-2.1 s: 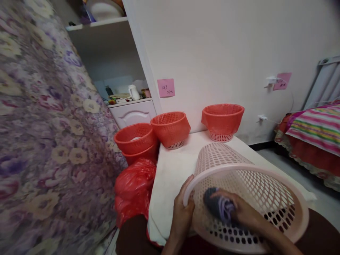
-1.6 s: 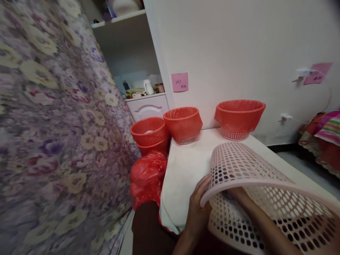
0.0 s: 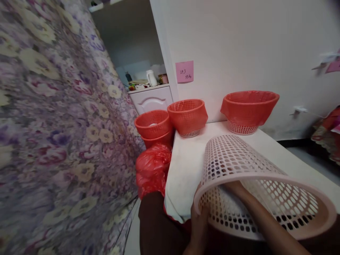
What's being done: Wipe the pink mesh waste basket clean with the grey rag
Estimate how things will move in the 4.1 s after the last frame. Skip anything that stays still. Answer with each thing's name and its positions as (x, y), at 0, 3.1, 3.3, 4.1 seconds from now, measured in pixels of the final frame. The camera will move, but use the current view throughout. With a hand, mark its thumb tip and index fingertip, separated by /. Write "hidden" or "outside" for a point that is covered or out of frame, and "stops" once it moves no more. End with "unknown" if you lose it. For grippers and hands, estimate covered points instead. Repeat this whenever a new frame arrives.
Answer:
pink mesh waste basket: (252, 190) (275, 193) (269, 192) (249, 186)
left hand: (208, 202)/(203, 186) (217, 198)/(220, 174) (215, 194)/(214, 171) (216, 189)/(209, 172)

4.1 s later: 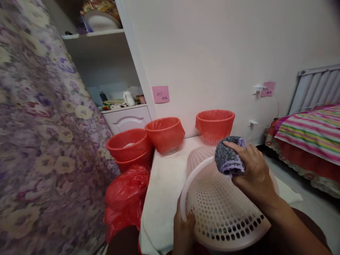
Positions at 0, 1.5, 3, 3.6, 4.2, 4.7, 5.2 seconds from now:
pink mesh waste basket: (220, 200) (205, 198) (197, 206) (194, 199) (198, 202) (197, 202) (194, 201)
grey rag with purple trim: (229, 157) (242, 168) (214, 166) (243, 179) (227, 163) (244, 177) (243, 179)
left hand: (192, 210)/(187, 192) (174, 190)/(177, 170) (176, 188)/(183, 167) (162, 185)/(161, 169) (171, 185)/(177, 164) (170, 185)/(170, 167) (164, 181)/(165, 164)
right hand: (236, 167)/(224, 145) (232, 167)/(233, 157) (222, 173)/(208, 151) (233, 176)/(233, 167) (226, 169)/(220, 152) (233, 176)/(235, 166) (232, 178)/(234, 168)

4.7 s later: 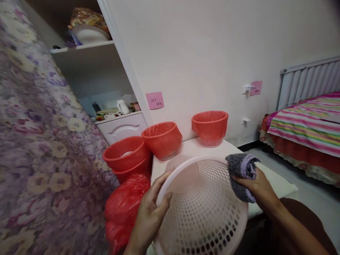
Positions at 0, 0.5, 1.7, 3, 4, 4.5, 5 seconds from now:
pink mesh waste basket: (199, 204) (196, 203) (179, 194) (170, 188) (218, 198) (213, 197) (217, 202)
grey rag with purple trim: (242, 174) (241, 177) (227, 217) hidden (214, 149) (222, 150) (234, 161)
left hand: (172, 190)/(170, 173) (166, 187)/(165, 170) (152, 194)/(143, 182) (146, 202)/(132, 190) (184, 207)/(181, 180) (178, 207)/(175, 182) (183, 206)/(179, 184)
right hand: (232, 175)/(233, 165) (231, 176)/(232, 167) (222, 212)/(219, 207) unknown

